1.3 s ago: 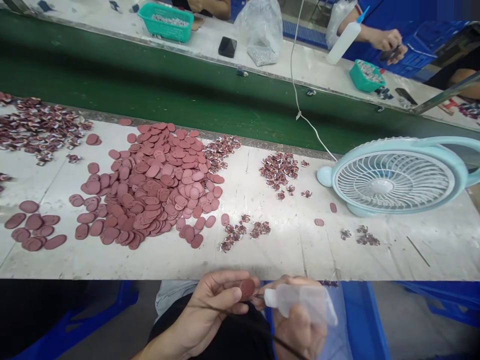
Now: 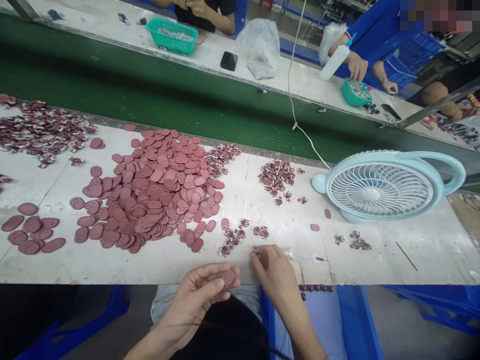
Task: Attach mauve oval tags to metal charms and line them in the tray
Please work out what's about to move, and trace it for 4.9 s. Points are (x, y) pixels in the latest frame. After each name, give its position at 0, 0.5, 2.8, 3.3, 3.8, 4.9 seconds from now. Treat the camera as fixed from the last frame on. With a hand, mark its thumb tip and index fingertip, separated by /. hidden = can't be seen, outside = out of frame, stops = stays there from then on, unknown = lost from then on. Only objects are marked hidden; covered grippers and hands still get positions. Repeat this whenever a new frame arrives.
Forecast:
translucent glue bottle: (303, 255) (303, 255) (303, 255) (303, 255) (303, 255) (295, 302)
mauve oval tag: (228, 278) (238, 287) (306, 312) (305, 309) hidden hidden
metal charm: (255, 250) (245, 284) (312, 314) (310, 311) hidden hidden
mauve oval tag: (225, 224) (225, 224) (225, 224) (235, 252) (249, 290) (250, 289)
left hand: (226, 277)/(232, 268) (234, 291)/(237, 275) unknown
right hand: (256, 253)/(257, 256) (246, 295)/(239, 286) (309, 312)/(308, 309) (309, 309)/(308, 307) (333, 290)/(301, 280) (280, 299)/(289, 284)

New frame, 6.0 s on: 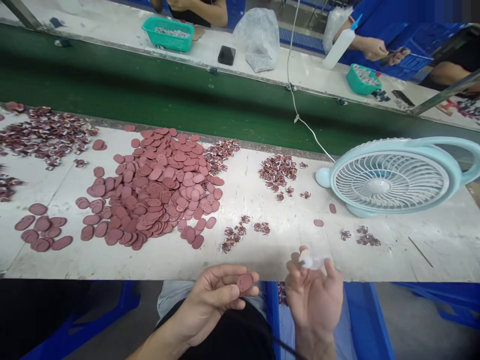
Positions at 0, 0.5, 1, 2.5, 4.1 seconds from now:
translucent glue bottle: (313, 261) (311, 248) stops
mauve oval tag: (245, 283) (229, 276) (235, 278) (254, 282) hidden
metal charm: (265, 228) (265, 228) (271, 260) (256, 279) hidden
left hand: (242, 288)/(246, 271) (226, 277)/(230, 266) (234, 283)/(237, 268) (240, 281)/(242, 276) (221, 244)/(229, 233)
right hand: (322, 258)/(305, 251) (294, 244)/(279, 242) (267, 263)/(266, 254) (260, 290)/(258, 279) unknown

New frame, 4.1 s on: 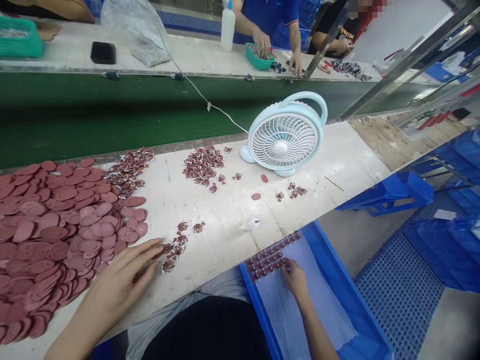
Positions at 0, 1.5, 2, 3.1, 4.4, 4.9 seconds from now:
translucent glue bottle: (251, 222) (226, 249) (200, 263) (208, 275) hidden (225, 241)
left hand: (154, 268)/(163, 250) (164, 289)/(172, 282) (184, 313)/(184, 289) (172, 308)/(172, 285) (168, 298)/(178, 284) (163, 297)/(170, 283)

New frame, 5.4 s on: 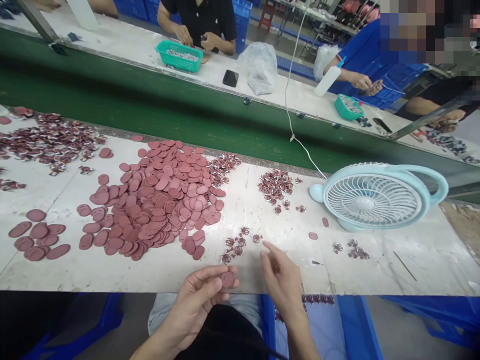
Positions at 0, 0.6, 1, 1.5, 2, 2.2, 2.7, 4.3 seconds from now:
mauve oval tag: (227, 279) (232, 284) (226, 280) (226, 282) (237, 291) (242, 295) stops
metal charm: (257, 238) (261, 263) (261, 264) (256, 271) (254, 292) (247, 293) (250, 294) (250, 290)
left hand: (224, 278)/(228, 269) (229, 283)/(233, 275) (224, 280)/(226, 271) (225, 281)/(228, 273) (235, 295)/(235, 283) (240, 301)/(238, 292) (241, 301)/(242, 309) (242, 300)/(244, 305)
right hand: (266, 256)/(261, 248) (261, 267)/(261, 261) (262, 268)/(263, 262) (263, 273)/(260, 264) (252, 299)/(249, 290) (246, 301)/(244, 295) (246, 305)/(244, 298) (247, 298)/(247, 293)

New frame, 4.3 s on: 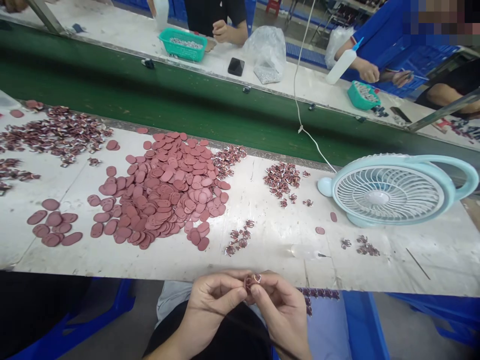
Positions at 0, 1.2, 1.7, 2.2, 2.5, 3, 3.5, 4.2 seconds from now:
translucent glue bottle: (302, 252) (302, 252) (302, 252) (302, 252) (304, 254) (307, 291) (297, 295) (300, 299)
mauve oval tag: (250, 284) (330, 314) (332, 314) hidden hidden hidden hidden hidden
metal charm: (255, 281) (330, 314) (332, 314) hidden hidden hidden hidden hidden
right hand: (252, 289)/(251, 283) (348, 315)/(343, 310) (351, 312)/(349, 308) (354, 290)/(322, 281) (317, 251)/(301, 249) (302, 291)/(295, 273) (284, 290)/(289, 277) (286, 294)/(287, 279)

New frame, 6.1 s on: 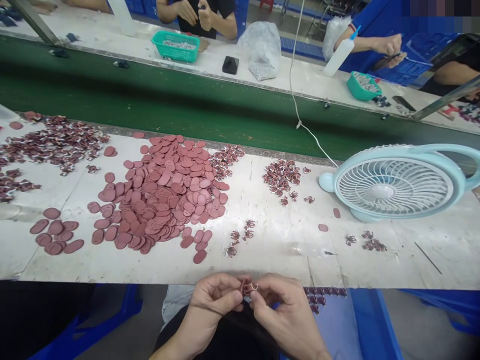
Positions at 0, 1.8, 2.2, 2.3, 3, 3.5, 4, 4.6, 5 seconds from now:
mauve oval tag: (245, 288) hidden hidden hidden (234, 285) (247, 286) (250, 289) stops
metal charm: (251, 287) (276, 249) (272, 251) (271, 252) (263, 257) stops
metal charm: (232, 251) (232, 251) (231, 251) (230, 252) (257, 289) (268, 290) (255, 286) (250, 287) (255, 286)
left hand: (242, 291)/(241, 287) (234, 287)/(251, 285) (231, 316)/(248, 306) (227, 318)/(238, 302) (234, 295)/(237, 269) (244, 287)/(244, 282) (245, 293)/(247, 286) (246, 289)/(245, 285) (249, 292)/(246, 276)
right hand: (251, 292)/(247, 300) (280, 256)/(273, 250) (236, 255)/(235, 255) (227, 257)/(231, 256) (258, 293)/(259, 292) (265, 298)/(263, 286) (253, 291)/(249, 285) (252, 298)/(244, 291) (255, 293)/(250, 283)

